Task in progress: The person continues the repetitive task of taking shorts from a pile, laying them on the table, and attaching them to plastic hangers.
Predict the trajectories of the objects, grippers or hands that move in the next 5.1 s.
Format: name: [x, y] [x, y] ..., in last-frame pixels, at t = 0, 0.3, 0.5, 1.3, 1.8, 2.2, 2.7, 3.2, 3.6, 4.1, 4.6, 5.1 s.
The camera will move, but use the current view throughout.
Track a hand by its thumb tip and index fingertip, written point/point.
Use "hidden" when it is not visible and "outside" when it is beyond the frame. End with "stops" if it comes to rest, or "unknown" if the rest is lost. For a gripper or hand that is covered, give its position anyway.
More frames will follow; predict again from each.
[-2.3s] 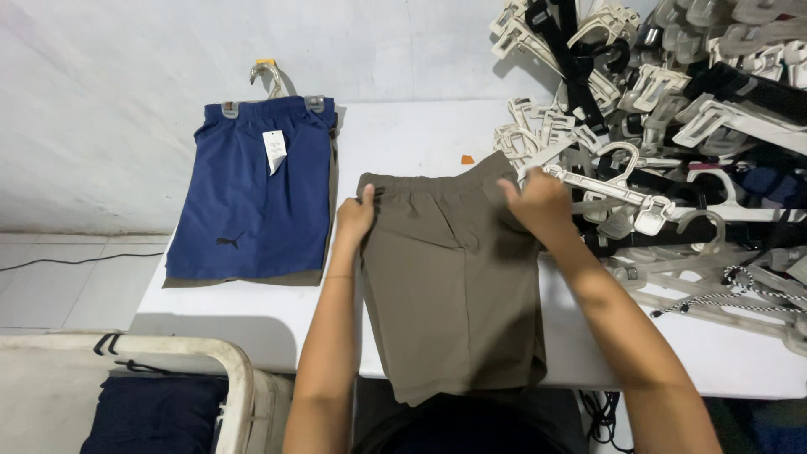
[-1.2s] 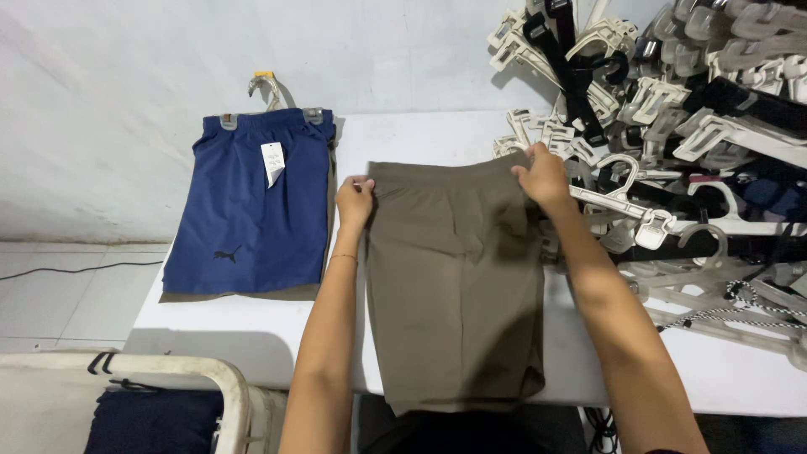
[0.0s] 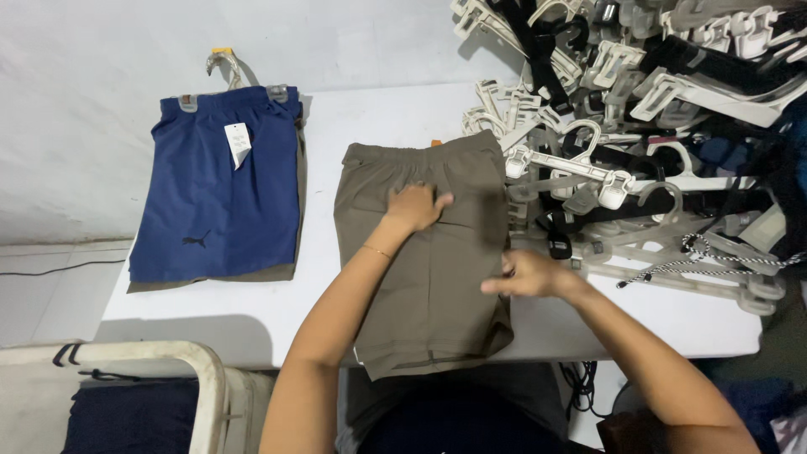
olive-brown shorts: [426, 250] [427, 250] [427, 249] [436, 263] [438, 259] [441, 258] [437, 256] stops
left hand: [449, 192]/[432, 190] [453, 202]/[446, 181] [460, 184]/[458, 165] [469, 138]/[460, 140] [452, 131]/[438, 132] [420, 154]/[410, 141] [393, 182]/[386, 164] [418, 201]/[403, 178] [509, 296]/[499, 226] [475, 241]/[488, 224] [492, 268]/[493, 241] [515, 360]/[521, 300]
right hand: [483, 287]/[503, 279] [499, 317]/[511, 317] [494, 318]/[511, 313] [514, 258]/[516, 262] [452, 200]/[474, 182] [455, 195]/[457, 184] [426, 381]/[397, 330] [422, 336]/[416, 313] [496, 250]/[501, 232] [504, 322]/[480, 281] [524, 336]/[520, 327] [454, 268]/[447, 232]

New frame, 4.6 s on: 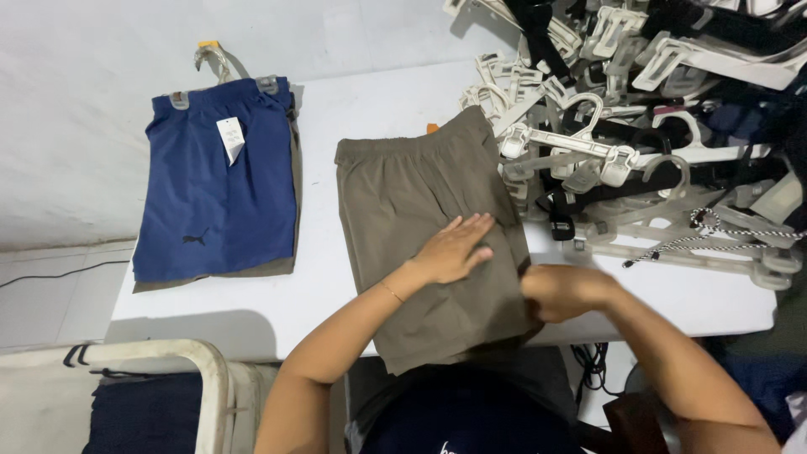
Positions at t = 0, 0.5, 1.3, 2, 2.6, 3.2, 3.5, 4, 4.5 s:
olive-brown shorts: [431, 242] [431, 241] [440, 246] [441, 265] [444, 273] stops
black plastic clip hanger: hidden hidden hidden hidden hidden [625, 176] [625, 176] [624, 176] [609, 128]
left hand: [493, 250]/[493, 222] [520, 343]/[524, 281] [351, 149]/[345, 140] [348, 181]/[343, 170] [358, 200]/[353, 193] stops
right hand: [529, 317]/[525, 309] [455, 252]/[446, 216] [473, 142]/[469, 121] [488, 167]/[491, 159] [490, 168]/[495, 164] [609, 186]/[606, 187] [591, 202]/[594, 175] [587, 192]/[578, 169] [580, 105]/[580, 135]

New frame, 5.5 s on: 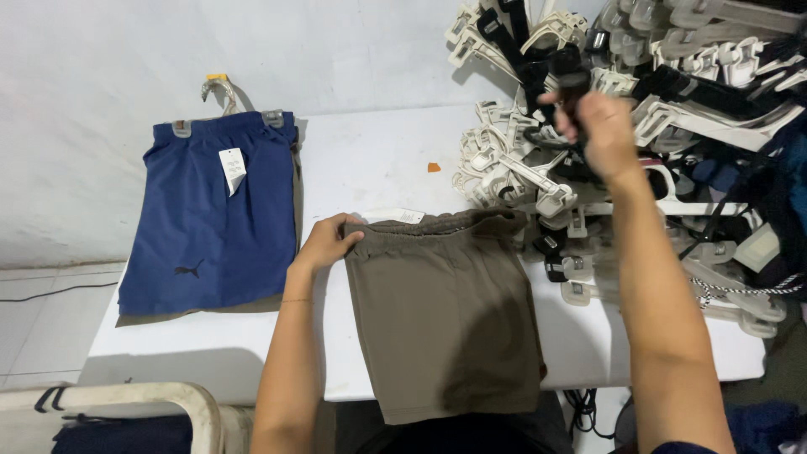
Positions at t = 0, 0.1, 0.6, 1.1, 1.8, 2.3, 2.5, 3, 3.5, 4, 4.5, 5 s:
black plastic clip hanger: [583, 120] [553, 151] [466, 200] [454, 203] [451, 202] [454, 197] [448, 199] [437, 215] [434, 216] [432, 216] [431, 209] [430, 204]
left hand: [362, 234]/[362, 224] [359, 235]/[366, 209] [377, 229]/[380, 216] [369, 233]/[366, 207] [365, 225]/[362, 200] [358, 255]/[356, 208] [349, 251]/[344, 233] [345, 228]/[341, 220] [339, 233]/[328, 216] [353, 236]/[348, 224] [350, 236]/[348, 225] [385, 202]/[390, 184]
right hand: [583, 93]/[547, 97] [522, 138]/[505, 130] [397, 230]/[395, 212] [369, 224]/[383, 212] [374, 234]/[375, 207] [372, 222]/[379, 202] [363, 226]/[368, 203] [357, 239]/[360, 215] [357, 235]/[357, 211] [357, 235]/[353, 215] [357, 242]/[350, 222] [511, 211]/[505, 184]

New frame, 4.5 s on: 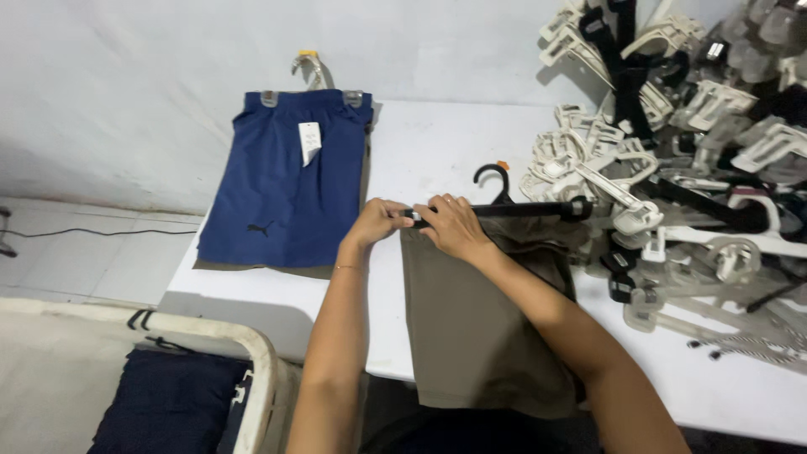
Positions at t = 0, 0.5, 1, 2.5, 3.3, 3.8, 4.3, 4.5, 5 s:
left hand: [412, 223]/[411, 212] [456, 196]/[465, 177] [559, 217]/[566, 198] [567, 197]/[569, 185] [560, 206]/[565, 197] [561, 200]/[569, 194] [570, 216]/[565, 205] [569, 220]/[564, 210] [563, 225]/[561, 212]
right hand: [420, 230]/[417, 210] [585, 224]/[582, 195] [580, 213]/[576, 191] [566, 228]/[575, 222] [585, 205]/[583, 210] [578, 209]/[598, 196] [576, 220]/[579, 189] [565, 233]/[577, 194] [567, 236]/[576, 208]

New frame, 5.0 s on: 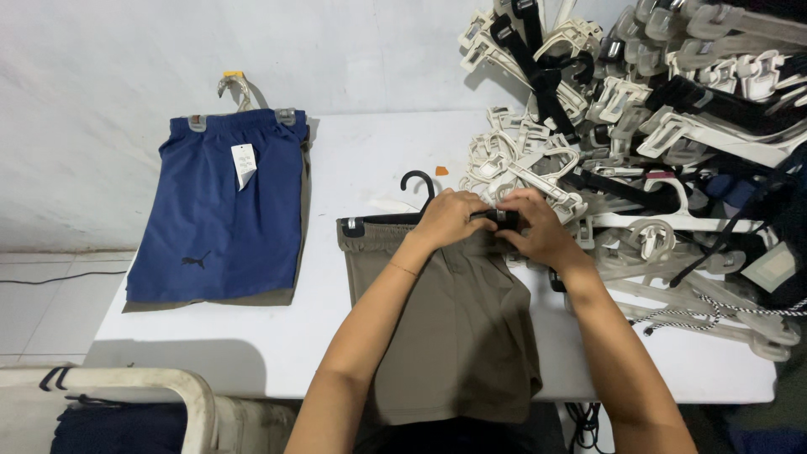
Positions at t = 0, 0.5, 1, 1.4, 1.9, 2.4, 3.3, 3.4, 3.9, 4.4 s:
olive-brown shorts: [441, 315] [443, 316] [445, 316] [433, 298] [438, 281] [413, 231] [430, 247] stops
black plastic clip hanger: [430, 218] [427, 213] [424, 217] [413, 195] [431, 149] [416, 114] [469, 163] stops
left hand: [491, 223]/[489, 211] [481, 216]/[472, 206] [422, 235]/[415, 229] [486, 384]/[461, 331] [435, 369]/[443, 371] [337, 302]/[319, 303] [396, 306]/[401, 292] [397, 302]/[402, 287] stops
right hand: [497, 233]/[500, 206] [499, 218]/[505, 198] [502, 220]/[507, 206] [487, 212]/[495, 200] [503, 148]/[504, 129] [490, 128]/[497, 115] [449, 335]/[457, 340] [428, 377]/[445, 371] [473, 339]/[476, 332] [474, 342]/[476, 353]

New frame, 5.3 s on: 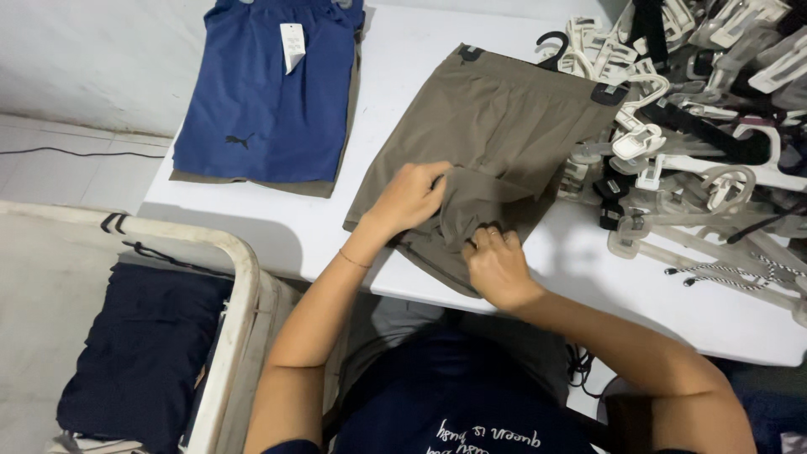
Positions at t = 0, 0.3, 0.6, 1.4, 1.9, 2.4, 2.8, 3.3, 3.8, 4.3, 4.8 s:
olive-brown shorts: [479, 161] [478, 160] [481, 163] [478, 165] [477, 165] [477, 166] [478, 166] [478, 170] [471, 166] [439, 153] [306, 126]
black plastic clip hanger: [545, 71] [545, 71] [545, 71] [545, 71] [545, 71] [545, 71] [545, 71] [545, 71] [538, 60] outside outside
left hand: [442, 178]/[455, 168] [455, 237]/[477, 229] [381, 179]/[361, 172] [479, 222]/[480, 196] [483, 247]/[480, 198] [485, 249]/[482, 198] [484, 250]/[481, 199] [509, 285]/[509, 237] [386, 205]/[344, 189] [358, 247]/[338, 243] [214, 201]/[193, 165]
right hand: [468, 256]/[471, 256] [442, 325]/[442, 320] [497, 307]/[496, 286] [474, 292]/[485, 290] [474, 300]/[483, 310] [493, 296]/[492, 279] [462, 338]/[467, 334] [506, 245]/[501, 242] [579, 100]/[600, 78] [536, 31]/[548, 14] [375, 13]/outside

